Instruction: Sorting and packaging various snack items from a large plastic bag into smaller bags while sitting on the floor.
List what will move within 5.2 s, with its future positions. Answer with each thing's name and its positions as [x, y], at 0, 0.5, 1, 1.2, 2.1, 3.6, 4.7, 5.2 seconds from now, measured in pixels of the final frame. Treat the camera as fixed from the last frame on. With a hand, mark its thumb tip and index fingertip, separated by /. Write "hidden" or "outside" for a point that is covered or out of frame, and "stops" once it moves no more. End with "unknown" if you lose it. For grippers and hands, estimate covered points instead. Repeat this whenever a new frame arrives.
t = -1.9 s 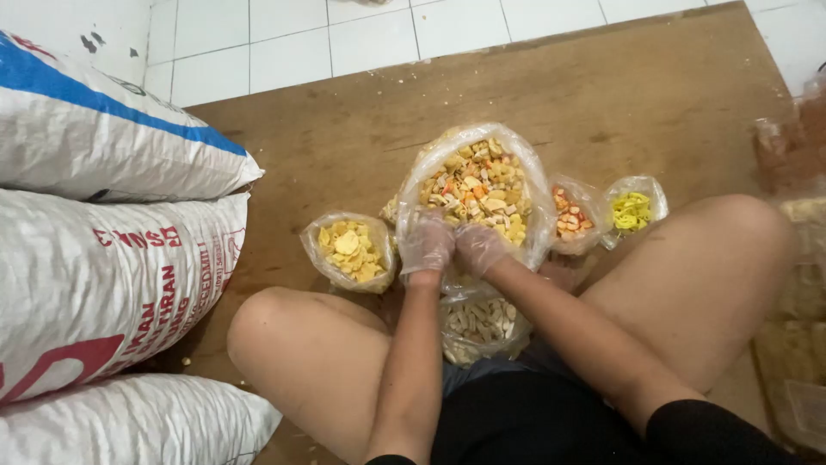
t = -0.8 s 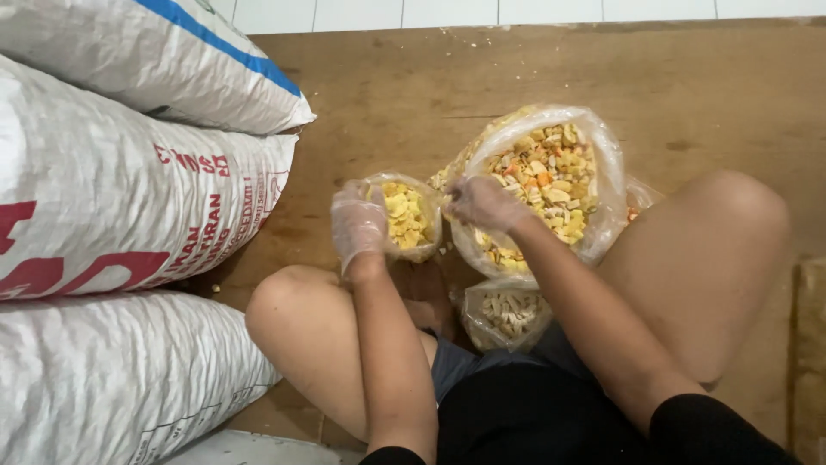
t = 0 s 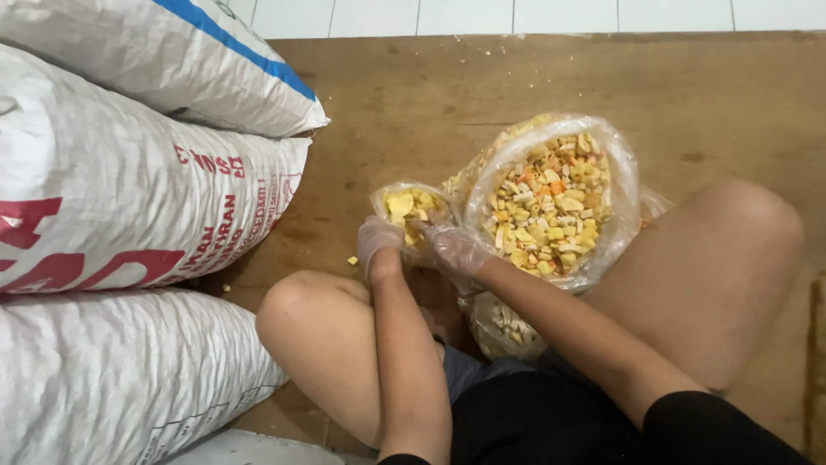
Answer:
left hand: [390, 230]/[383, 231] [425, 209]/[417, 214] [436, 175]/[435, 195] [503, 189]/[498, 201] [544, 219]/[537, 219] [479, 170]/[478, 174] [517, 208]/[516, 186] [527, 199]/[528, 187]
right hand: [433, 252]/[413, 221] [432, 254]/[435, 250] [466, 236]/[474, 234] [521, 224]/[525, 212] [564, 189]/[563, 185] [539, 199]/[542, 190] [534, 214]/[544, 188] [546, 217]/[549, 217]

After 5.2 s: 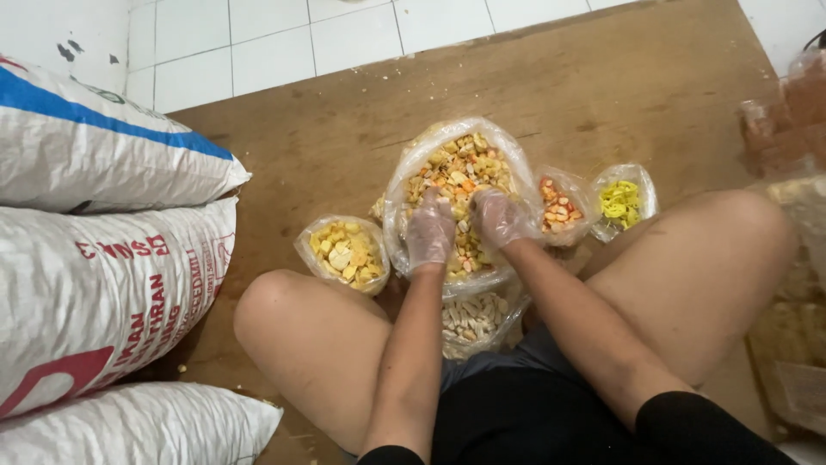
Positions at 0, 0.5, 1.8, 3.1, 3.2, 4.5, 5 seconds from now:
left hand: [445, 207]/[444, 195] [442, 240]/[442, 233] [444, 211]/[430, 202] [443, 213]/[440, 217] [445, 210]/[442, 210] [393, 190]/[396, 191] [427, 206]/[432, 205]
right hand: [471, 218]/[474, 217] [464, 193]/[467, 191] [463, 237]/[467, 231] [456, 206]/[458, 197] [460, 199]/[462, 189] [418, 224]/[417, 215] [487, 223]/[491, 217]

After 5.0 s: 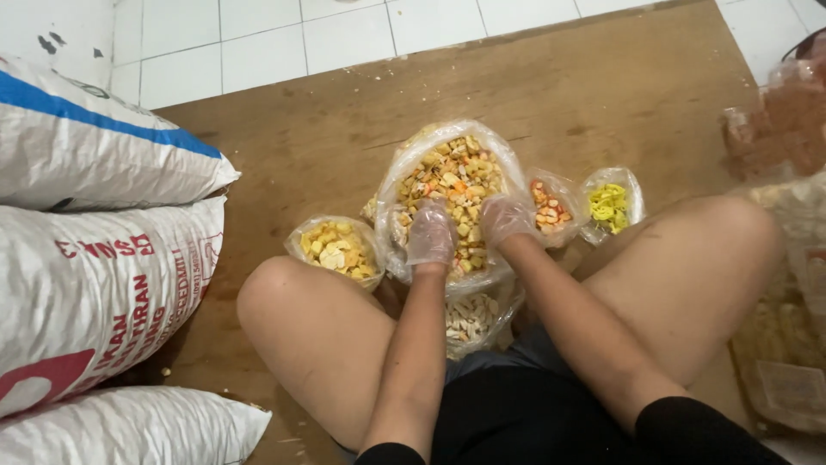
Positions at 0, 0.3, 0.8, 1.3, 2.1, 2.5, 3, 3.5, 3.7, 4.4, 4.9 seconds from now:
left hand: [420, 210]/[425, 210] [438, 229]/[433, 230] [447, 207]/[446, 208] [416, 210]/[421, 201] [313, 226]/[316, 234] [339, 254]/[337, 259] [335, 246]/[336, 244] [346, 233]/[342, 221] [398, 245]/[396, 226] [447, 244]/[448, 237] [452, 224]/[450, 217]
right hand: [479, 228]/[483, 222] [485, 227]/[486, 223] [477, 215]/[472, 210] [454, 209]/[458, 202] [428, 304]/[424, 300] [437, 245]/[441, 236] [454, 244]/[457, 230] [454, 241]/[457, 226] [453, 238]/[456, 225] [474, 240]/[473, 230] [461, 241]/[463, 230]

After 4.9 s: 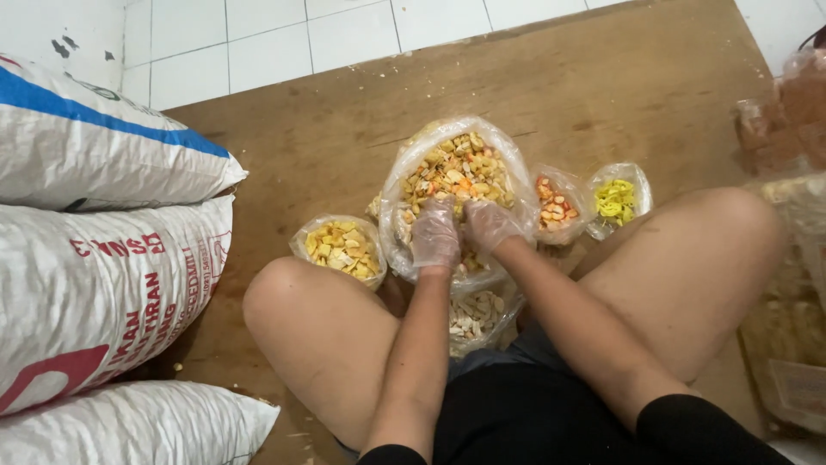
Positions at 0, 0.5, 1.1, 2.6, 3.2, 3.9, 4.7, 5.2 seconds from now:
pale yellow snack piece: hidden hidden hidden hidden hidden [460, 184] [451, 171] [404, 241]
yellow snack piece: hidden hidden hidden hidden hidden [431, 193] [419, 180] hidden
left hand: [454, 218]/[452, 211] [450, 207]/[448, 211] [395, 188]/[391, 185] [439, 216]/[436, 213] [440, 198]/[437, 189] [433, 196]/[431, 178] [409, 180]/[410, 174] [343, 222]/[333, 219]
right hand: [463, 235]/[466, 224] [466, 219]/[473, 204] [434, 173]/[436, 165] [477, 215]/[479, 213] [472, 215]/[473, 211] [464, 180]/[467, 170] [457, 172]/[457, 160] [411, 239]/[399, 232]

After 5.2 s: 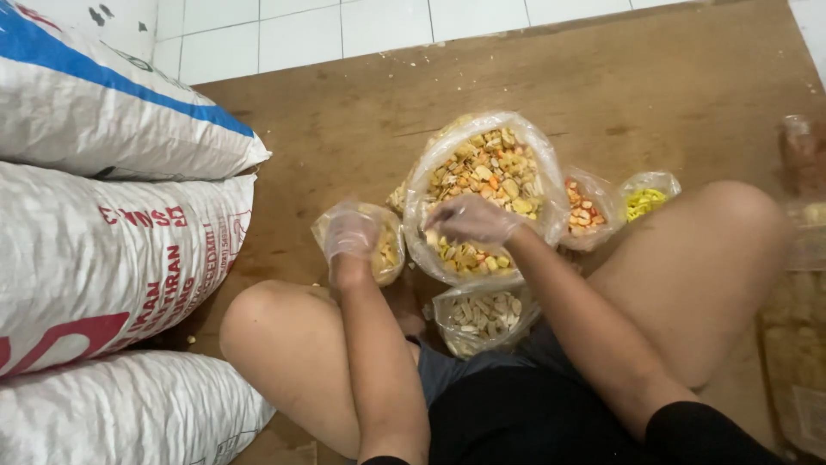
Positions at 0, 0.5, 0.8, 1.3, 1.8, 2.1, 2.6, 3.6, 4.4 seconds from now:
pale yellow snack piece: [431, 236] [396, 213] [408, 206] [438, 184] [453, 189] [460, 196] hidden hidden hidden
left hand: [367, 212]/[358, 207] [318, 180]/[314, 178] [352, 170]/[356, 169] [437, 183]/[435, 181] [444, 180]/[447, 181] [453, 182]/[449, 177] [402, 197]/[400, 193] [496, 273]/[497, 264] [467, 231]/[464, 230]
right hand: [439, 235]/[426, 227] [401, 222]/[403, 204] [409, 216]/[416, 190] [434, 193]/[438, 174] [461, 188]/[462, 169] [470, 194]/[462, 178] [470, 308]/[459, 306] [491, 216]/[495, 214] [485, 232]/[490, 226]

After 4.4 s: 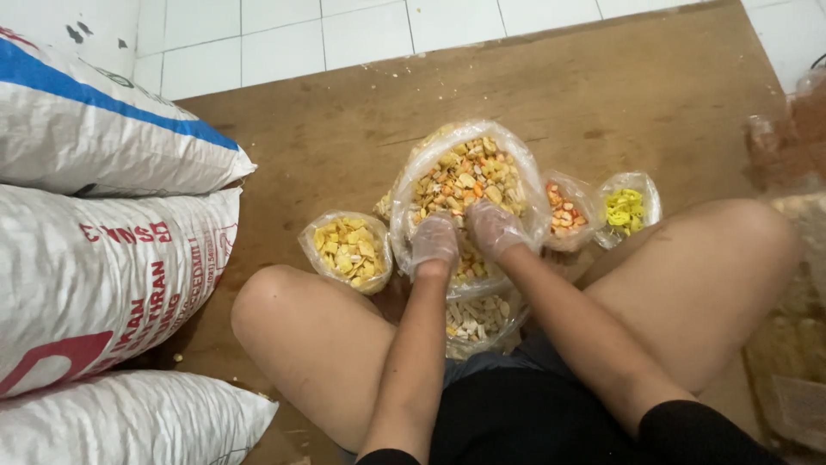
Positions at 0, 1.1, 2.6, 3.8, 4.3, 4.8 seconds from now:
left hand: [450, 235]/[447, 234] [324, 211]/[323, 216] [450, 239]/[443, 231] [444, 198]/[442, 174] [441, 189]/[441, 176] [439, 190]/[438, 179]
right hand: [467, 235]/[472, 229] [392, 258]/[390, 247] [484, 226]/[486, 227] [469, 175]/[465, 159] [473, 171]/[473, 161] [475, 176]/[477, 175]

